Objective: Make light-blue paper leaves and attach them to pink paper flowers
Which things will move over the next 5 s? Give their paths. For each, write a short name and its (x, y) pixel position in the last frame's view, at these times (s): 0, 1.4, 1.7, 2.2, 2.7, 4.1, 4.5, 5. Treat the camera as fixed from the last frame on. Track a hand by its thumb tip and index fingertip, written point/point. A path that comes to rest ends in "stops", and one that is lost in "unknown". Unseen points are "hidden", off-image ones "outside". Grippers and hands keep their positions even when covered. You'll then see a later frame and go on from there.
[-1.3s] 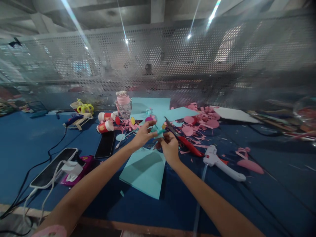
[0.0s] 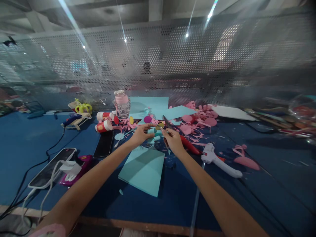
left hand: (157, 135)/(157, 127) (155, 137)/(156, 132) (154, 134)/(154, 133) (151, 130)/(147, 135) (151, 129)/(143, 136) (156, 134)/(156, 135) (156, 137)/(157, 133) (153, 131)/(150, 133)
right hand: (161, 129)/(165, 137) (156, 138)/(154, 136) (156, 135)/(157, 138) (154, 139)/(154, 137) (154, 137)/(156, 138) (152, 142)/(156, 142) (151, 143)/(155, 142) (157, 134)/(160, 140)

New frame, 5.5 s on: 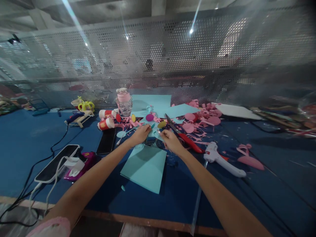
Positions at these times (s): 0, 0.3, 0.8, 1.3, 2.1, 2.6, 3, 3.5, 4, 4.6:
folded light-blue paper sheet: (146, 167) (146, 167) (146, 167) (146, 167) (153, 161) (153, 118) (163, 123) (158, 130) (156, 128) (159, 130)
light-blue paper strip: (155, 133) (157, 135) (157, 134) (157, 134) (175, 135) (178, 133) (177, 140) (178, 143) stops
left hand: (151, 128)/(149, 132) (153, 133)/(152, 135) (154, 130)/(153, 134) (158, 129)/(156, 133) (158, 150)/(160, 140) (140, 117)/(137, 113) (154, 134)/(157, 123) (148, 132)/(150, 130) (151, 133)/(150, 129) (151, 132)/(149, 129)
right hand: (157, 131)/(162, 137) (156, 135)/(163, 139) (155, 137)/(159, 142) (155, 133)/(155, 135) (172, 123)/(172, 128) (176, 121)/(174, 124) (170, 125)/(170, 127) (168, 126)/(166, 126) unknown

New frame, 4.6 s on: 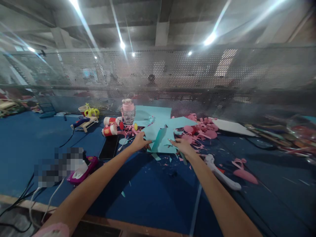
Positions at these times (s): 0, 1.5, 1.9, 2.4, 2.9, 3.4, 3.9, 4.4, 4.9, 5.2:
folded light-blue paper sheet: (159, 140) (154, 140) (150, 138) stops
light-blue paper strip: (179, 153) (171, 148) (156, 152) (152, 155) (153, 151) (156, 156) (157, 154) (157, 152) (155, 151) (154, 151)
left hand: (152, 141)/(150, 138) (147, 136)/(145, 128) (153, 148)/(156, 149) (151, 149)/(148, 155) (155, 151)/(152, 147) (157, 157)/(155, 148) (153, 150)/(151, 151) (153, 148)/(150, 151) (150, 146)/(150, 148) (151, 145)/(150, 148)
right hand: (168, 140)/(171, 144) (166, 137)/(164, 140) (151, 155)/(156, 160) (151, 156)/(156, 159) (155, 150)/(158, 155) (153, 150)/(158, 154) (156, 146)/(157, 153) (157, 145)/(161, 154) (153, 151)/(156, 156) (152, 154)/(154, 156)

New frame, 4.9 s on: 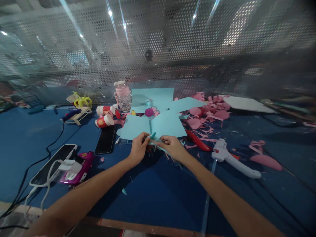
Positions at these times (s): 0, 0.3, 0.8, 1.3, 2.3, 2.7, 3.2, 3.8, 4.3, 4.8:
left hand: (152, 136)/(151, 139) (152, 136)/(151, 139) (152, 138)/(151, 142) (151, 136)/(152, 141) (151, 139)/(153, 140) (147, 132)/(152, 135) (157, 141)/(153, 139) (154, 137)/(152, 138) stops
right hand: (154, 143)/(159, 147) (153, 146)/(157, 147) (152, 144)/(160, 147) (154, 143)/(159, 146) (153, 146)/(155, 145) (153, 144)/(156, 147) (157, 137)/(156, 143) (157, 137)/(159, 143) (154, 143)/(157, 144) (152, 147)/(158, 147)

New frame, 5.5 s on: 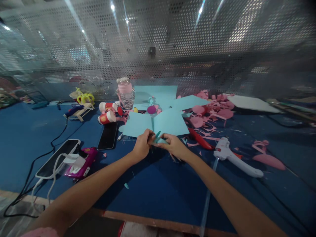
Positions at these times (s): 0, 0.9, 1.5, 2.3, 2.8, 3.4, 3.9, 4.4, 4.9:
light-blue paper strip: (158, 140) (164, 155) (164, 150) (159, 139) stops
left hand: (155, 136)/(154, 137) (163, 148)/(156, 136) (162, 141)/(157, 139) (156, 134)/(157, 131) (156, 136)/(156, 135) (157, 136)/(155, 135) (159, 139)/(154, 136) (153, 129)/(153, 136) (156, 133)/(153, 140)
right hand: (155, 144)/(158, 142) (157, 140)/(164, 146) (162, 140)/(164, 144) (155, 143)/(159, 148) (157, 144)/(159, 150) (158, 146)/(156, 141) (158, 144)/(156, 142) (159, 142)/(157, 142) (160, 140)/(158, 137)

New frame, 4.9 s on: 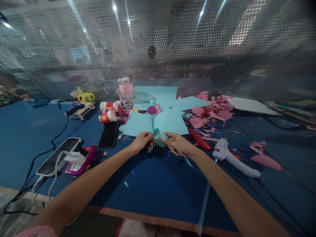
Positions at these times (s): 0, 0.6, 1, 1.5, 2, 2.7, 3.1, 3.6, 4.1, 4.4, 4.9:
left hand: (156, 132)/(153, 140) (154, 130)/(152, 139) (156, 133)/(154, 141) (155, 133)/(154, 142) (160, 137)/(156, 144) (161, 140)/(158, 145) (158, 137)/(157, 144) (162, 139)/(158, 145) (163, 140)/(158, 145) (165, 140)/(160, 147) (160, 138)/(159, 143)
right hand: (160, 140)/(158, 137) (161, 139)/(158, 138) (158, 134)/(160, 136) (157, 134)/(163, 143) (159, 134)/(162, 142) (163, 130)/(167, 141) (164, 130)/(168, 140) (163, 131)/(169, 141) (164, 130)/(167, 142) (163, 130)/(168, 142) (162, 133)/(169, 142)

